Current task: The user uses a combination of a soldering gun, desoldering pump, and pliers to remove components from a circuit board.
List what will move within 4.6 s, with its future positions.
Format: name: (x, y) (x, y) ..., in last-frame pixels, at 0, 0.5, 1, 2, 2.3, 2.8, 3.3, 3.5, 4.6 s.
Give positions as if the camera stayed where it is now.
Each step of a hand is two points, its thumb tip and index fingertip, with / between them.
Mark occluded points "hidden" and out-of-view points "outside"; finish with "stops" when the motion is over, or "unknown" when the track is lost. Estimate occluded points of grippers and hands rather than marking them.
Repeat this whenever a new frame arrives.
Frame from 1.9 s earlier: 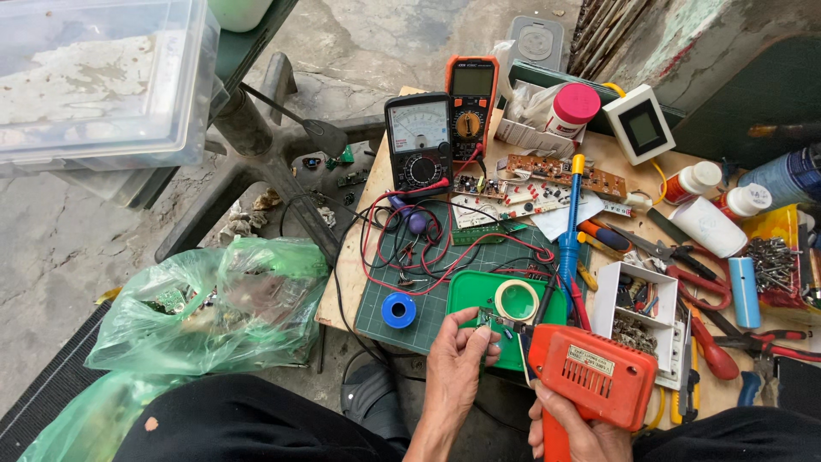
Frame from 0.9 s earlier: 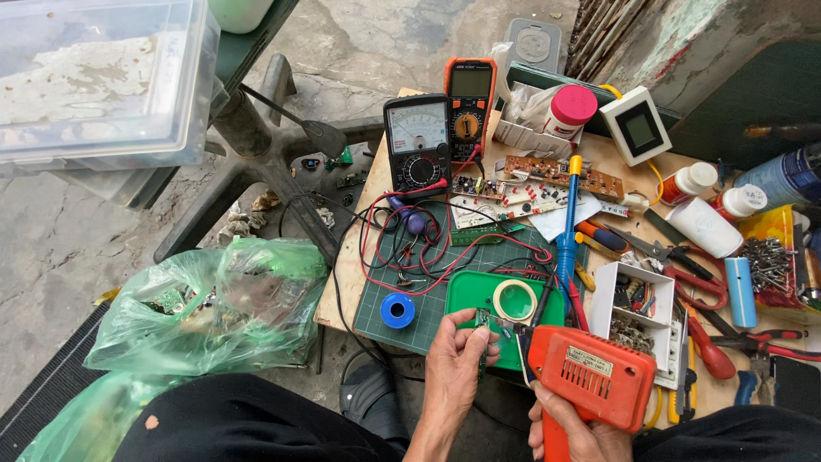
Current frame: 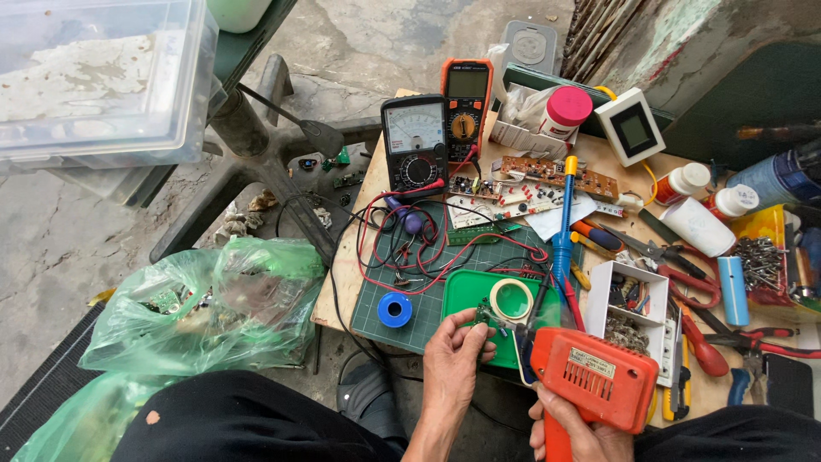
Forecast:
orange soldering gun: (588, 381) (586, 382) (587, 382) (584, 382) (585, 381) (582, 383) (589, 385) (591, 385) (612, 385)
left hand: (482, 325)/(479, 314) (484, 325)/(477, 318) (483, 326)/(481, 316) (484, 328)/(481, 313) (485, 328)/(482, 313) (485, 327)/(482, 312) (483, 328)/(477, 309) (484, 328)/(477, 305) (468, 340)/(469, 305)
right hand: (543, 387)/(533, 413) (541, 390)/(532, 415) (541, 386)/(533, 416) (538, 387)/(532, 418) (539, 387)/(533, 417) (538, 388)/(532, 415) (542, 389)/(535, 417) (544, 388)/(536, 416) (560, 383)/(544, 405)

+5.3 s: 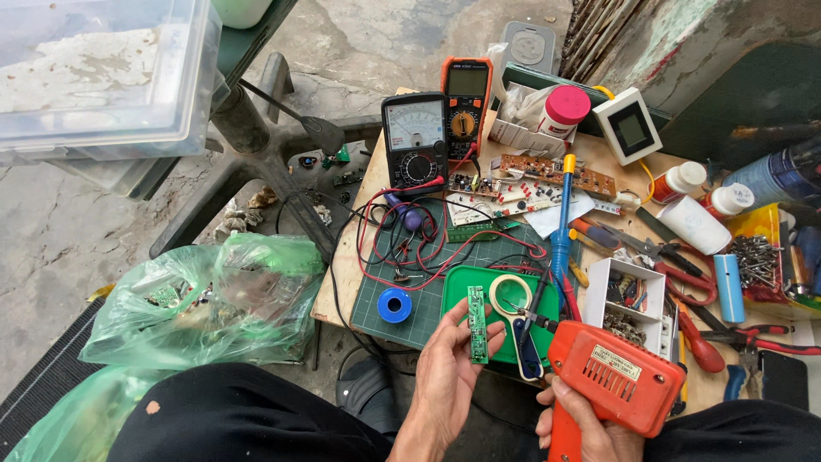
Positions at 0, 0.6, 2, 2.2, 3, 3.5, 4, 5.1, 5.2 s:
orange soldering gun: (608, 379) (612, 377) (613, 377) (615, 377) (588, 376) stops
small narrow green circuit board: (477, 325) (465, 307) (472, 312) (471, 308) (477, 307) stops
left hand: (467, 328)/(470, 301) (470, 323)/(445, 293) (470, 318)/(452, 291) (469, 319)/(460, 292) (481, 324)/(468, 305) (484, 326)/(470, 310) stops
right hand: (556, 377)/(541, 399) (557, 376)/(543, 398) (558, 378)/(546, 393) (559, 379)/(549, 388) (540, 381)/(528, 402) (536, 381)/(524, 403) (536, 381)/(525, 399) (537, 385)/(529, 410) (537, 385)/(530, 412)

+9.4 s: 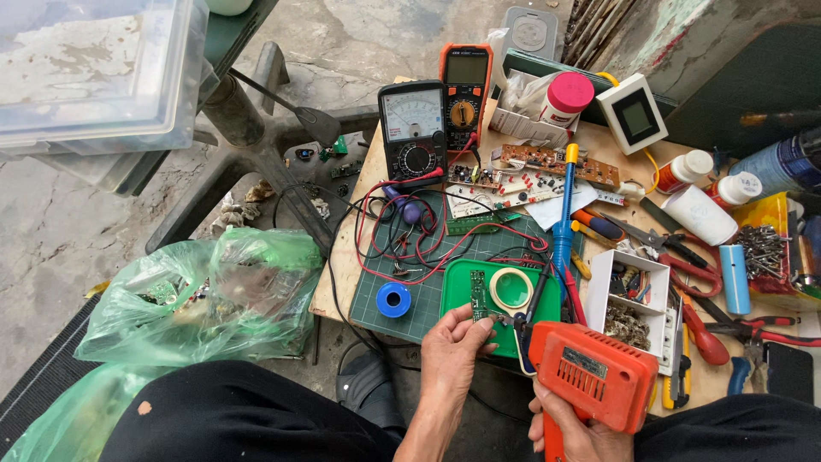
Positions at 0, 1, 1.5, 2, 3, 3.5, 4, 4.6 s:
orange soldering gun: (584, 377) (584, 380) (582, 380) (581, 380) (579, 380) (582, 379) (599, 377) (607, 376)
left hand: (492, 319)/(478, 306) (488, 320)/(475, 310) (487, 320)/(475, 312) (485, 321)/(475, 311) (488, 322)/(479, 310) (488, 323)/(472, 307) (480, 315)/(481, 318) (461, 319)/(463, 310)
right hand: (537, 383)/(533, 409) (538, 385)/(534, 411) (536, 383)/(533, 414) (535, 386)/(532, 413) (533, 384)/(531, 412) (537, 382)/(534, 409) (549, 378)/(540, 403) (554, 375)/(538, 396)

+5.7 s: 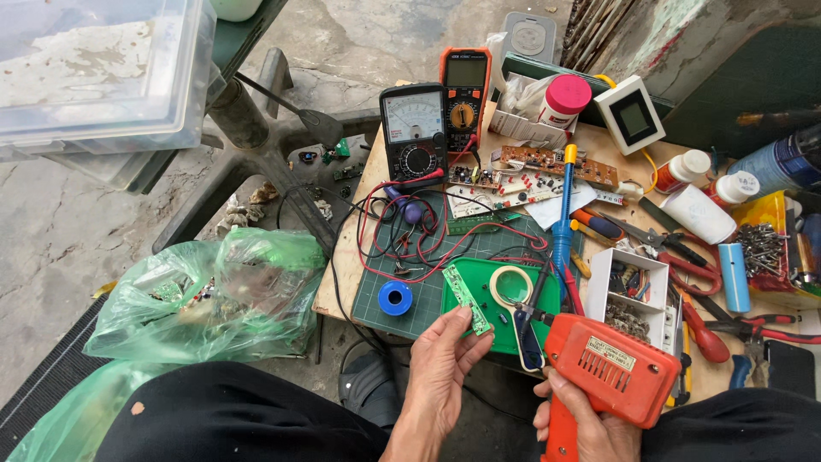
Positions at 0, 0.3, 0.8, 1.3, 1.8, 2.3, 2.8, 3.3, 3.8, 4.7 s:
orange soldering gun: (605, 370) (607, 369) (607, 369) (608, 368) (609, 370) (610, 369) (622, 370) (619, 371) (619, 374) (747, 397)
small narrow green circuit board: (467, 300) (465, 299) (464, 298) (465, 297) (466, 304) (453, 290) (452, 288) (447, 285) (446, 312) (490, 310)
left hand: (466, 310)/(469, 311) (463, 309)/(464, 309) (465, 309)/(468, 306) (465, 312)/(470, 294) (462, 307)/(466, 291) (443, 305)/(442, 291) (437, 298)/(440, 290) (440, 304)/(429, 277) (429, 305)/(421, 281) (494, 303)/(483, 293)
right hand: (551, 370)/(538, 390) (553, 370)/(538, 390) (552, 370)/(544, 373) (554, 370)/(540, 386) (554, 369)/(542, 383) (555, 366)/(548, 371) (570, 366)/(563, 364) (565, 371)/(555, 376) (567, 373)/(558, 369) (688, 395)/(680, 394)

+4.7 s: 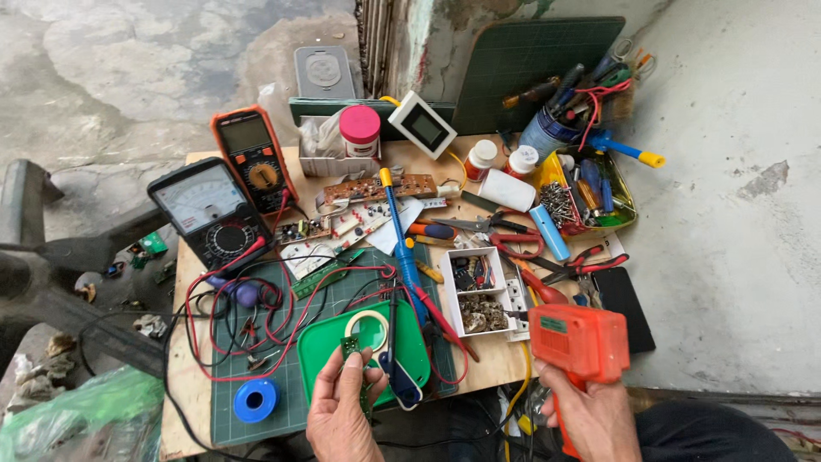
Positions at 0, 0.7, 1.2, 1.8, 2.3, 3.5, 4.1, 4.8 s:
orange soldering gun: (577, 344) (554, 339) (556, 338) (555, 336) (569, 343) (452, 367) (452, 381) (443, 381)
small narrow green circuit board: (355, 366) (360, 368) (365, 364) (367, 367) (366, 364) (314, 392) (325, 384) (341, 389)
left hand: (354, 359)/(345, 350) (358, 359)/(345, 347) (365, 359)/(353, 349) (365, 363)/(353, 352) (367, 363)/(361, 345) (325, 389)/(315, 373) (318, 386)/(325, 370) (333, 380)/(331, 361)
right hand: (539, 363)/(537, 363) (526, 357)/(529, 373) (524, 356)/(524, 377) (525, 355)/(528, 385) (527, 355)/(525, 369) (410, 387)/(408, 385) (411, 403)/(405, 405) (408, 411)/(404, 429)

